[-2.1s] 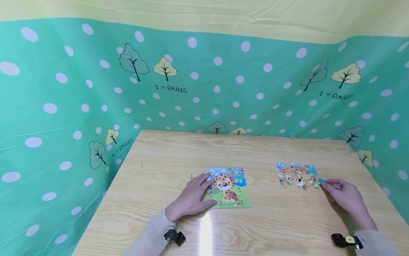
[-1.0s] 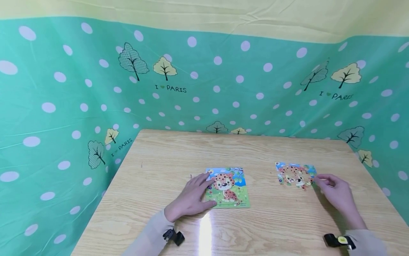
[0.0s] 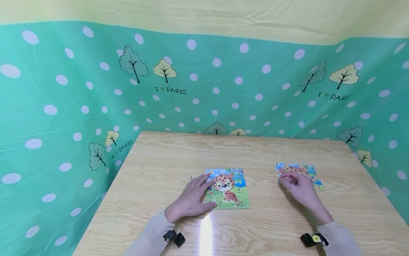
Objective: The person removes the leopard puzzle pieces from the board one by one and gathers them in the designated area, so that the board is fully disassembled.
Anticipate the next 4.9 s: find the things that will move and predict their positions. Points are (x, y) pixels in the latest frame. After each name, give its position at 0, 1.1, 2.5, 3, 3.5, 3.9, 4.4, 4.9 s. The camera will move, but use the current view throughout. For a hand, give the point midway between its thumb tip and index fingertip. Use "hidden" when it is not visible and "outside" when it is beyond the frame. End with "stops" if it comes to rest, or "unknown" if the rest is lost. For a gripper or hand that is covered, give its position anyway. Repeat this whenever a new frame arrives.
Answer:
right hand: (279, 179) (248, 184) (213, 201) (214, 199) (214, 199) (214, 199) (213, 199) (215, 193)

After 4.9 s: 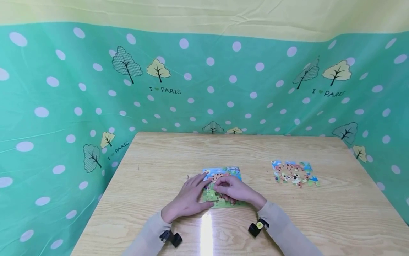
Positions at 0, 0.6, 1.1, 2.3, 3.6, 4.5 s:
green grass corner puzzle piece: (212, 194) (213, 190) (221, 193) (244, 195) (280, 196) (284, 193)
right hand: (212, 192) (213, 187) (220, 190) (245, 192) (280, 190) (286, 188)

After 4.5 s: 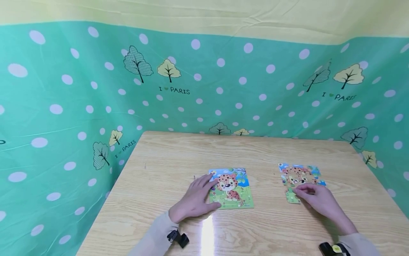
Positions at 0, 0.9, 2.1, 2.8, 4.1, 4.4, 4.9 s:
right hand: (294, 192) (293, 192) (254, 189) (223, 199) (224, 202) (224, 200) (225, 194)

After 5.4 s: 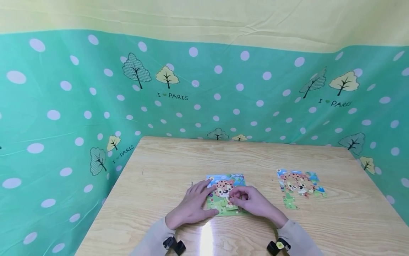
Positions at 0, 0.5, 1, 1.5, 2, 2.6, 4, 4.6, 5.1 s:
leopard body puzzle piece: (230, 203) (242, 200) (257, 202) (273, 201) (288, 201) (307, 200) (306, 202) stops
right hand: (227, 200) (242, 197) (256, 196) (275, 196) (289, 193) (311, 193) (313, 200) (310, 198) (295, 196)

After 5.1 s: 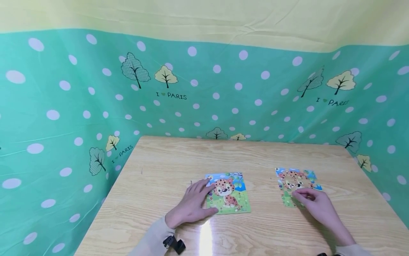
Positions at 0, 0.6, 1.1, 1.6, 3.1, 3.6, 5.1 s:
right hand: (293, 194) (269, 195) (254, 197) (242, 198) (235, 202) (236, 200) (242, 194)

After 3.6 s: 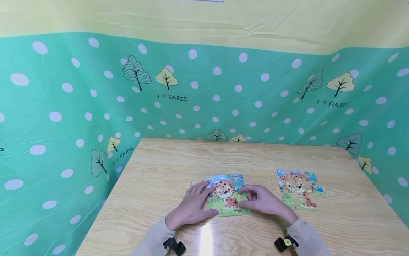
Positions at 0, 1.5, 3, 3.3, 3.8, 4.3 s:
green corner puzzle piece with leopard tail: (242, 200) (242, 202) (260, 199) (270, 199) (287, 199) (308, 200)
right hand: (237, 202) (243, 196) (260, 190) (270, 190) (287, 189) (308, 189)

